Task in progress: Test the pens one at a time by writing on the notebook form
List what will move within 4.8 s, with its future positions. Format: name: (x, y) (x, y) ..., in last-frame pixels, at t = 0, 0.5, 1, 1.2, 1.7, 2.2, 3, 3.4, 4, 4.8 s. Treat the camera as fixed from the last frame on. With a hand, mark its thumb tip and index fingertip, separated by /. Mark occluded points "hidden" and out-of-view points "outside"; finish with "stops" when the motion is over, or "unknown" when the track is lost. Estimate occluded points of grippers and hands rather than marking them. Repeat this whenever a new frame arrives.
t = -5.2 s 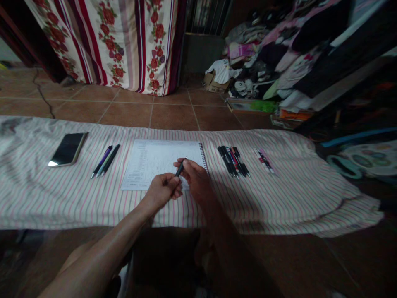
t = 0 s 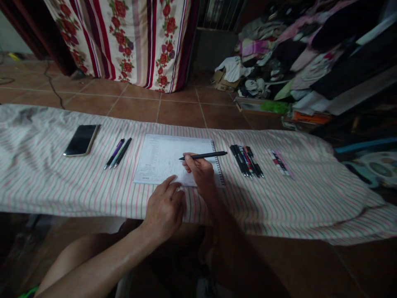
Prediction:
black pen: (203, 156) (192, 152) (191, 148) (193, 148) (208, 147) (207, 148) (183, 134) (175, 131) (166, 127) (166, 128)
left hand: (181, 200)/(184, 196) (168, 178)/(171, 175) (169, 174)/(172, 170) (168, 172)/(173, 168) (171, 179)/(179, 173) (174, 172)/(182, 168) (170, 171)/(173, 164) (168, 171)/(174, 162) stops
right hand: (186, 155)/(183, 155) (175, 150)/(172, 150) (175, 146)/(173, 146) (178, 144)/(176, 145) (193, 144)/(192, 147) (191, 144)/(190, 147) (167, 134)/(168, 135) unknown

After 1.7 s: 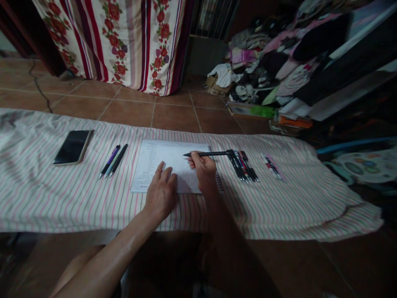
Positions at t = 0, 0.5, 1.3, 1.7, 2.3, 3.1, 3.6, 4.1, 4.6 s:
black pen: (207, 154) (206, 154) (181, 141) (173, 137) (164, 132) (164, 133) (163, 134) (170, 131) (171, 131)
left hand: (170, 186)/(178, 180) (173, 180)/(182, 175) (168, 178)/(171, 171) (167, 178)/(173, 169) (165, 180)/(172, 167) (165, 180)/(173, 167) (165, 181)/(172, 168) (166, 180)/(172, 168) (168, 179)/(172, 168)
right hand: (191, 151)/(190, 154) (190, 151)/(188, 153) (165, 140)/(166, 141) unknown

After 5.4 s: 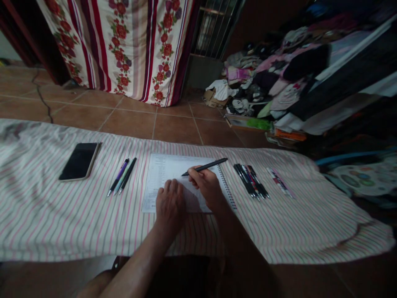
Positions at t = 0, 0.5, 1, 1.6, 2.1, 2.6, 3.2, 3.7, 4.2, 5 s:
black pen: (204, 167) (213, 174) (224, 172) (225, 172) (220, 168) (219, 166) (216, 164) (215, 162) (218, 163) (242, 166)
left hand: (179, 194)/(182, 191) (181, 191)/(182, 190) (186, 190)/(187, 189) (193, 193)/(194, 191) (195, 192)/(196, 191) (196, 193)/(197, 191) (195, 194)/(198, 191) stops
right hand: (189, 169)/(189, 175) (199, 176)/(196, 180) (212, 172)/(208, 179) (212, 174)/(209, 180) (212, 174)/(213, 167) (216, 174)/(210, 166) (215, 171)/(211, 167) (216, 173)/(211, 169) (219, 175)/(216, 169) (246, 179)/(241, 175)

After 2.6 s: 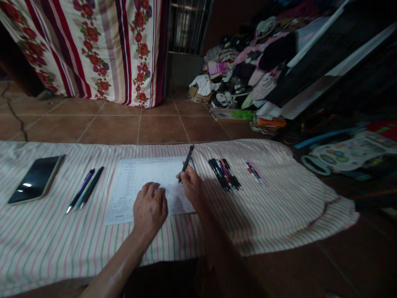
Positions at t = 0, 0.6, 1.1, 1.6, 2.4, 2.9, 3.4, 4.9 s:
black pen: (186, 163) (184, 162) (182, 160) (185, 161) (211, 160) (228, 164) (233, 169) (228, 171)
right hand: (183, 172)/(179, 165) (182, 169)/(180, 165) (182, 171)/(180, 167) (186, 173)/(186, 167) (214, 172)/(212, 169) (232, 177)/(229, 173) (238, 180)/(237, 177) (235, 184)/(233, 179)

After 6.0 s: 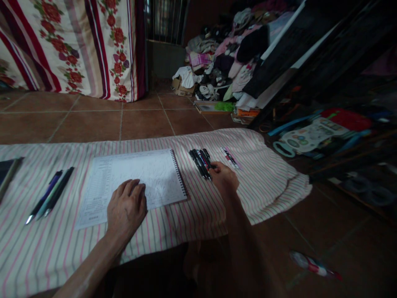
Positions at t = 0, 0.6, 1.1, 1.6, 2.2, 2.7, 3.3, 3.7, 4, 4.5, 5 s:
left hand: (142, 194)/(144, 186) (142, 194)/(145, 186) (142, 194)/(145, 186) (143, 195)/(145, 187) (143, 194)/(145, 186) (143, 195)/(144, 186) (143, 195)/(144, 186) (143, 194)/(144, 186) (142, 193)/(144, 185) (131, 189)/(134, 184) (91, 189)/(94, 184)
right hand: (212, 170)/(211, 165) (219, 169)/(219, 164) (220, 170)/(219, 165) (221, 169)/(218, 164) (225, 170)/(218, 164) (223, 170)/(217, 165) (223, 170)/(216, 165) (225, 165)/(220, 160) (212, 160)/(209, 156) (166, 169)/(161, 165) (148, 174)/(145, 171)

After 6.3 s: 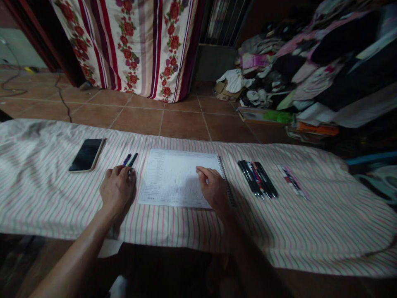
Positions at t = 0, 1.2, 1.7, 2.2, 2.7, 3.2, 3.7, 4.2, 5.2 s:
pale green pen: (126, 161) (128, 165) (162, 165) (178, 169) (181, 170) (175, 169) (173, 169) (175, 170) (178, 172)
left hand: (134, 173)/(131, 170) (129, 169)/(128, 159) (165, 166)/(163, 162) (173, 169)/(173, 165) (177, 171)/(177, 167) (178, 171)/(179, 168) (177, 171)/(177, 168) (181, 171)/(180, 168) (184, 172)/(184, 170)
right hand: (200, 172)/(195, 169) (203, 173)/(196, 169) (198, 174)/(192, 170) (198, 177)/(194, 171) (200, 173)/(197, 172) (192, 172)/(190, 169) (192, 170)/(190, 168) (195, 169)/(193, 168) (197, 170)/(195, 168)

